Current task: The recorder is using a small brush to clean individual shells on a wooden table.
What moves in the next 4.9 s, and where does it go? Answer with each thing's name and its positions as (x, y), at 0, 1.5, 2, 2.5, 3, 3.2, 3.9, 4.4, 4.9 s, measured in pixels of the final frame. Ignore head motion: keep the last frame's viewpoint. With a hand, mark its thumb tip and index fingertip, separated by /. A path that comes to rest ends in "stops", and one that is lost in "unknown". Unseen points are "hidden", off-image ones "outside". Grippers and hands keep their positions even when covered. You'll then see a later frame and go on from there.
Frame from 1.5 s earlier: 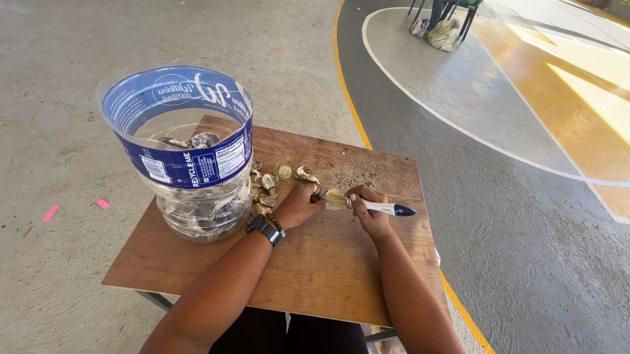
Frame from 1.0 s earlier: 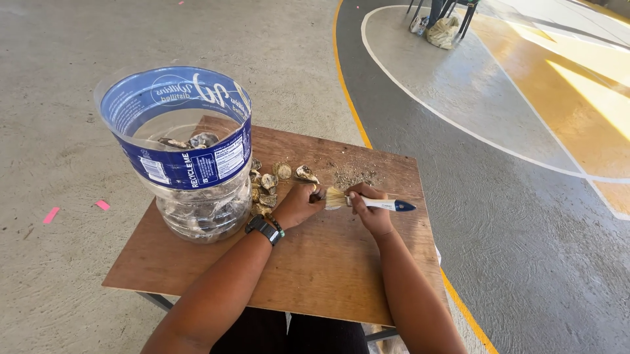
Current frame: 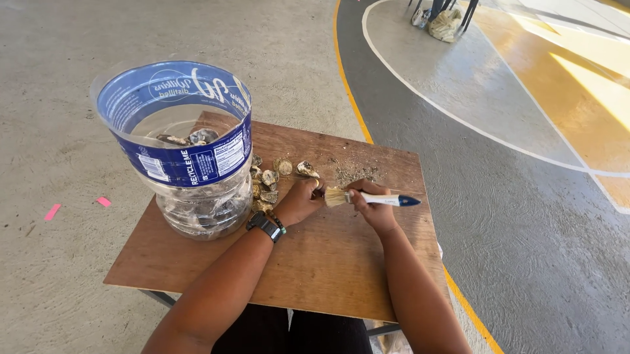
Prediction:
white paintbrush with blue tip: (372, 199) (378, 204) (381, 209) (385, 205) (387, 207) (381, 214) (384, 208) (381, 211) (370, 217)
whitish oyster shell: (332, 200) (329, 198) (333, 194) (334, 191) (336, 195) (333, 196) (333, 190) (328, 183) (326, 187)
left hand: (326, 201)/(326, 195) (329, 203)/(327, 199) (328, 199)/(323, 195) (328, 197)/(323, 196) (330, 200)/(324, 196) (330, 202)/(327, 193) (328, 195)/(321, 192) (323, 185)/(319, 185) (321, 182)/(321, 186)
right hand: (349, 190)/(347, 191) (362, 190)/(355, 196) (367, 197)/(365, 208) (375, 191)/(374, 206) (376, 190)/(377, 206) (369, 197)/(373, 211) (373, 189)/(375, 203) (369, 192)/(374, 207) (356, 198)/(363, 205)

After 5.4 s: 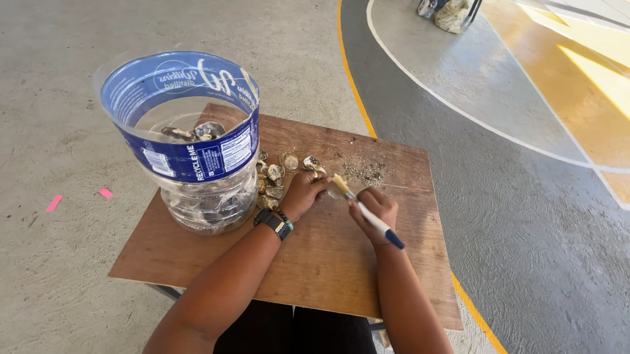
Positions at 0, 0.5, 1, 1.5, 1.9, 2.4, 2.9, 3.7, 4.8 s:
white paintbrush with blue tip: (368, 213) (366, 215) (361, 221) (371, 213) (373, 213) (371, 210) (371, 208) (382, 214) (383, 209)
left hand: (330, 181)/(333, 185) (323, 177)/(325, 182) (319, 174)/(320, 181) (320, 174)/(322, 179) (324, 177)/(324, 184) (330, 184)/(333, 186) (330, 188)/(334, 185) (331, 194)/(331, 187) (330, 184)/(331, 182)
right hand: (351, 195)/(359, 206) (347, 199)/(356, 210) (340, 206)/(351, 217) (354, 194)/(359, 206) (358, 192)/(362, 203) (356, 191)/(359, 206) (355, 193)/(360, 203) (370, 195)/(371, 206) (370, 188)/(374, 203)

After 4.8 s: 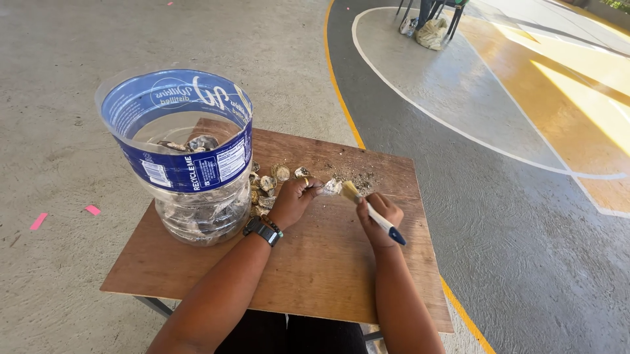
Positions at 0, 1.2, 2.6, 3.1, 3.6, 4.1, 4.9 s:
white paintbrush with blue tip: (374, 213) (368, 216) (362, 219) (354, 221) (367, 221) (375, 220) (388, 217)
left hand: (322, 190)/(323, 188) (326, 193)/(327, 191) (319, 184)/(321, 189) (314, 178)/(314, 184) stops
right hand: (362, 193)/(365, 208) (354, 197)/(357, 208) (343, 203)/(350, 213) (334, 209)/(348, 217) (352, 202)/(355, 217) (364, 199)/(363, 205) (377, 196)/(377, 206)

